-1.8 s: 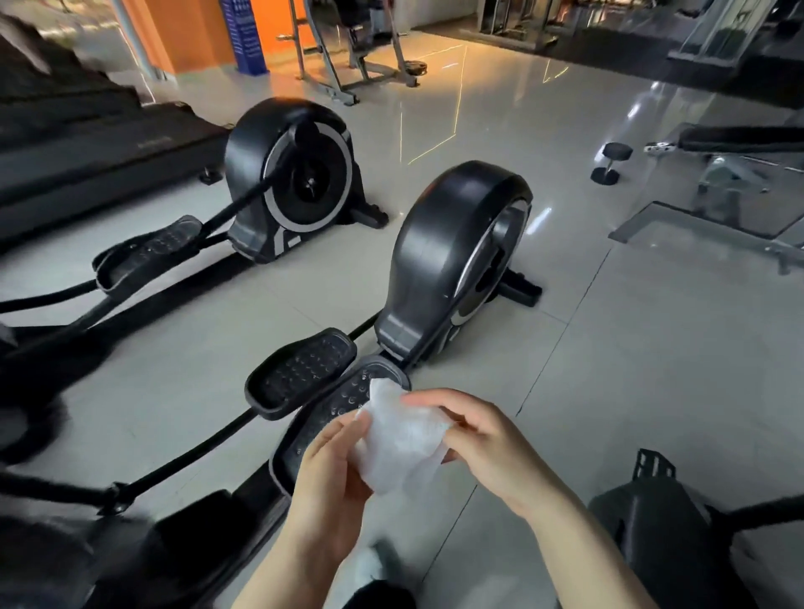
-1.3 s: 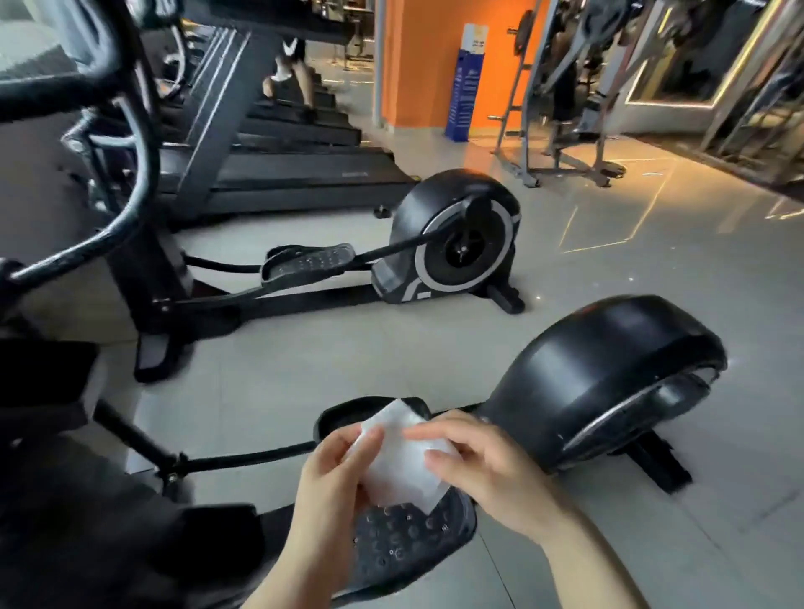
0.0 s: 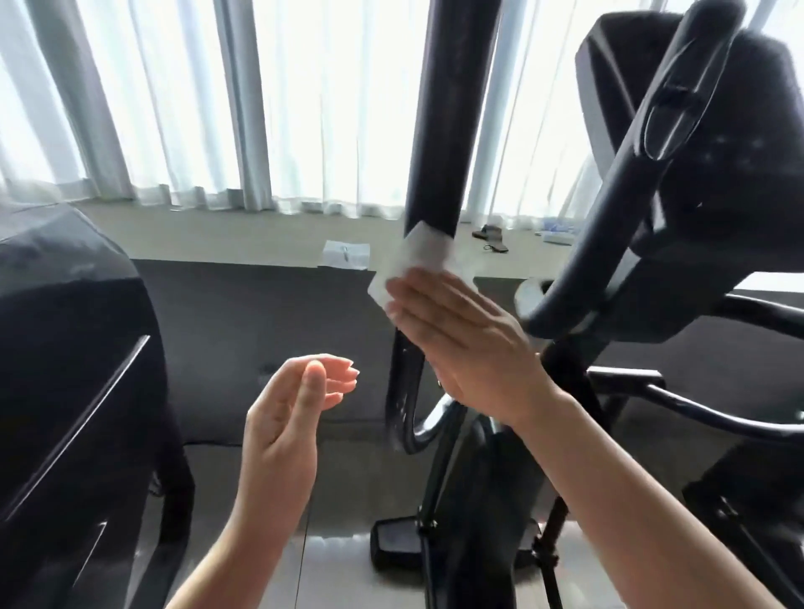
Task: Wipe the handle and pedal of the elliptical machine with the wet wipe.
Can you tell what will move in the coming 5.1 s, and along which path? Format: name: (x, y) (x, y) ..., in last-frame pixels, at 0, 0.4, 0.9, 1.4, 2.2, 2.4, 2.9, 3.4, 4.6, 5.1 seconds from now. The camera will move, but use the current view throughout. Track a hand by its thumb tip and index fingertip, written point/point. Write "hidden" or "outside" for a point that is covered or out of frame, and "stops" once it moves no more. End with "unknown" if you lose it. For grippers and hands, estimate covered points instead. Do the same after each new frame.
white wet wipe: (420, 266) (411, 257) (408, 293) (390, 381) (414, 296) (410, 343) (417, 266) (392, 399) (401, 304) (410, 421)
left hand: (317, 358)/(351, 367) (341, 357)/(371, 336) (342, 360)/(377, 349) (333, 380)/(362, 361) (311, 398)/(339, 372) (304, 397)/(331, 369) (294, 401)/(316, 369) (286, 406)/(314, 380) (326, 404)/(359, 393) (401, 420)/(400, 392)
right hand: (419, 315)/(394, 291) (398, 321)/(391, 278) (405, 331)/(387, 310) (406, 405)/(384, 387) (428, 317)/(395, 299) (417, 371)/(383, 354) (399, 305)/(398, 286) (413, 405)/(380, 390) (394, 334)/(390, 302) (415, 440)/(426, 410)

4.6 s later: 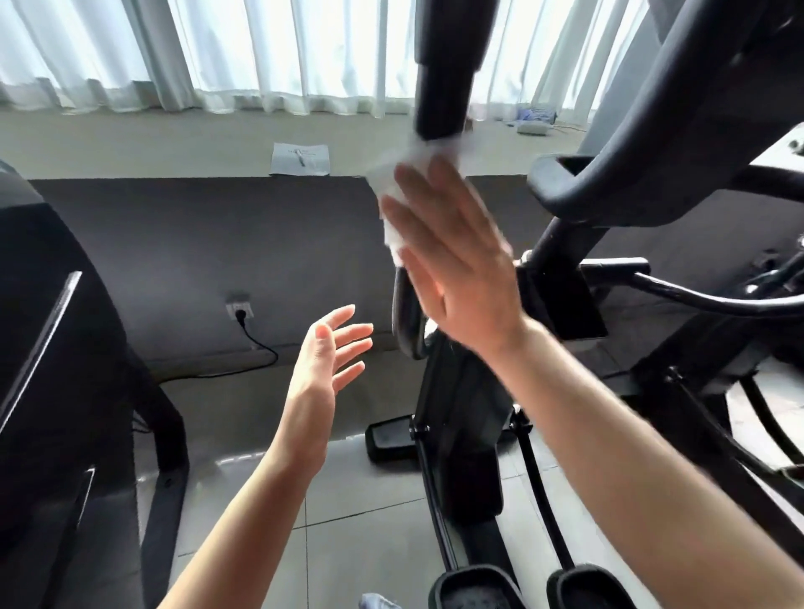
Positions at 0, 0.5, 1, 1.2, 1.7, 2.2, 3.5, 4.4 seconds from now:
white wet wipe: (408, 188) (415, 333) (414, 340) (406, 346) (416, 345) (462, 416) (397, 315) (421, 340)
left hand: (324, 324)/(359, 308) (428, 332)/(409, 301) (451, 341)/(409, 315) (453, 348)/(410, 323) (400, 356)/(417, 329) (448, 408)/(452, 391) (300, 352)/(314, 339) (401, 328)/(402, 296)
right hand: (402, 229)/(393, 187) (423, 351)/(430, 319) (440, 347)/(407, 325) (436, 346)/(404, 336) (428, 349)/(406, 342) (475, 377)/(436, 386) (402, 347)/(395, 331) (427, 352)/(421, 325)

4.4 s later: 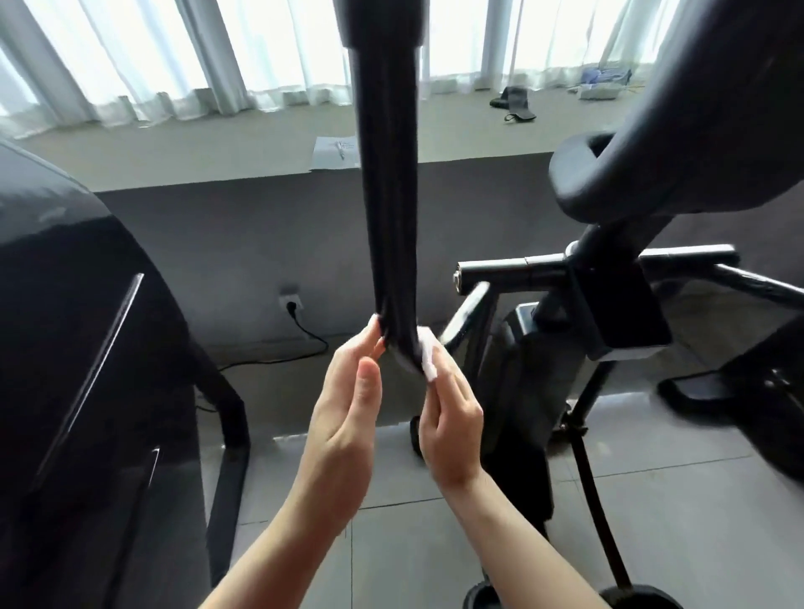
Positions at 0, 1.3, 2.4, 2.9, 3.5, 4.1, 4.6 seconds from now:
white wet wipe: (427, 353) (464, 330) (442, 337) (462, 306) (418, 409) (436, 327) (373, 242)
left hand: (370, 357)/(388, 314) (381, 384)/(393, 326) (377, 360)/(393, 326) (386, 365)/(385, 328) (385, 381)/(398, 335) (274, 402)/(329, 351) (210, 397)/(274, 356)
right hand: (433, 367)/(428, 337) (461, 335)/(446, 318) (454, 332)/(443, 329) (477, 325)/(453, 303) (439, 399)/(400, 359) (425, 333)/(409, 296) (394, 278)/(360, 258)

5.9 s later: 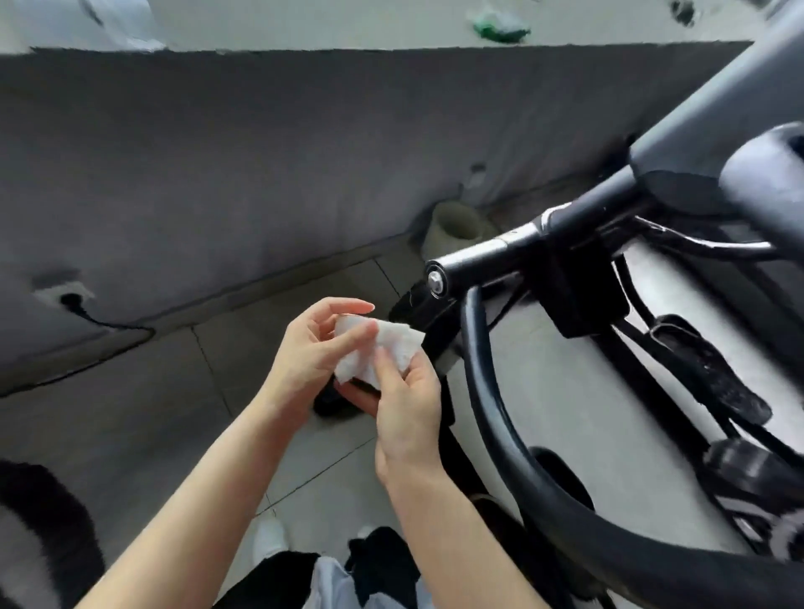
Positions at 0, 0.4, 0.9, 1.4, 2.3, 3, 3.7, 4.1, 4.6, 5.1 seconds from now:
white wet wipe: (376, 350) (453, 260) (517, 313) hidden (608, 535) (506, 428) (429, 157) (457, 132) (597, 109) (719, 160)
left hand: (377, 324)/(376, 310) (454, 237)/(450, 224) (518, 270)/(522, 266) (540, 329)/(552, 333) (486, 301)/(503, 329) (449, 282)/(479, 294) (440, 132)/(446, 157) (454, 125)/(463, 125) (593, 109)/(605, 102) (713, 158)/(730, 150)
right hand: (379, 345)/(362, 333) (458, 261)/(453, 243) (521, 313)/(527, 307) unknown

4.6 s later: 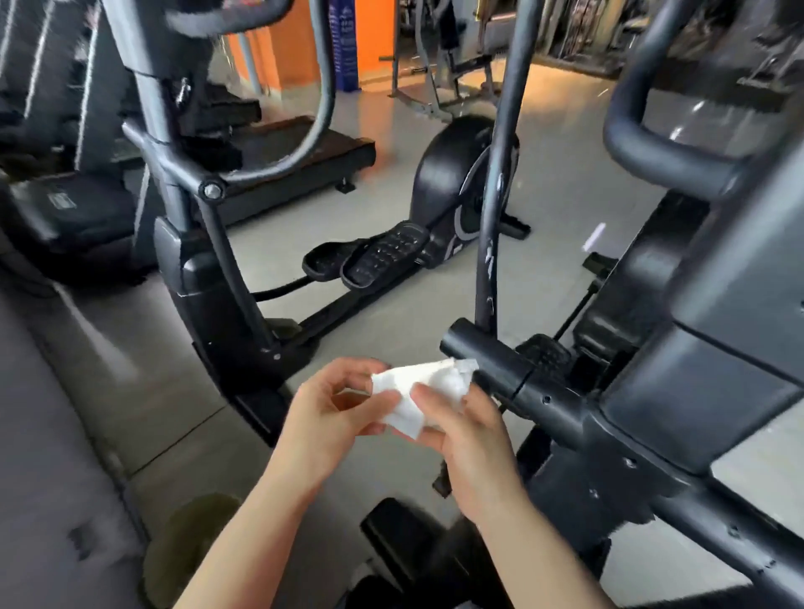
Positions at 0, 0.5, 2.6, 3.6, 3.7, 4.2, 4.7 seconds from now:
white wet wipe: (422, 392) (487, 242) (503, 80) (509, 165) (497, 175) (490, 204) (483, 230)
left hand: (395, 394)/(390, 375) (427, 237)/(433, 221) outside (483, 138)/(495, 94) (488, 138)/(503, 93) (499, 153)/(516, 103) (495, 208)/(506, 153)
right hand: (406, 393)/(405, 375) (467, 228)/(484, 231) (476, 79)/(530, 72) (472, 171)/(520, 169) (471, 175)/(519, 169) (459, 212)/(510, 195) (450, 251)/(503, 250)

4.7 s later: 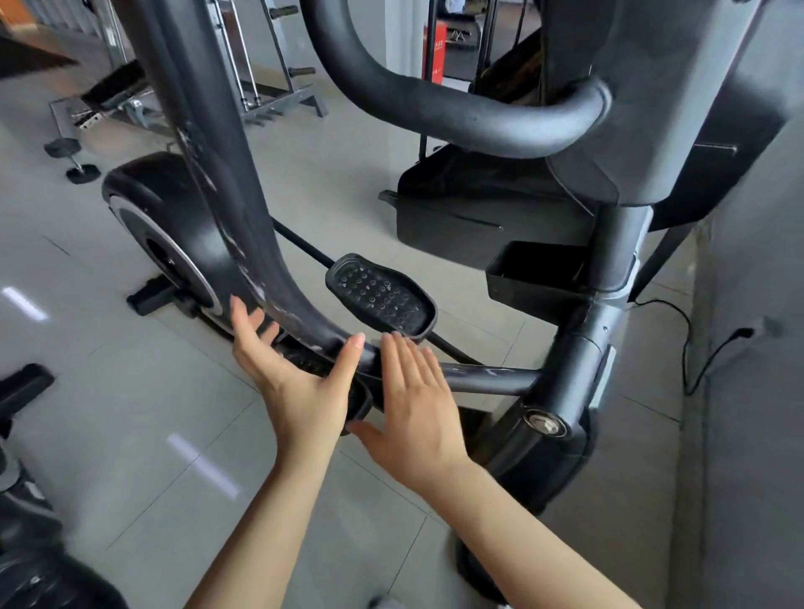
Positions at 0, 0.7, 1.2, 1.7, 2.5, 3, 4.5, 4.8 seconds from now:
white wet wipe: (374, 368) (438, 390) (415, 375) (422, 371) (439, 361) (312, 302) (186, 137) (121, 59)
left hand: (359, 339)/(241, 297) (355, 340)/(240, 296) (349, 370)/(353, 340) (369, 397)/(371, 367) (388, 358)/(383, 328) (279, 302)/(270, 299) (145, 289)/(149, 275) (132, 315)/(140, 302)
right hand: (353, 438)/(392, 349) (415, 411)/(445, 357) (442, 408)/(431, 355) (412, 377)/(398, 346) (442, 329)/(401, 340) (370, 254)/(332, 219) (251, 253)/(195, 165) (197, 156)/(153, 75)

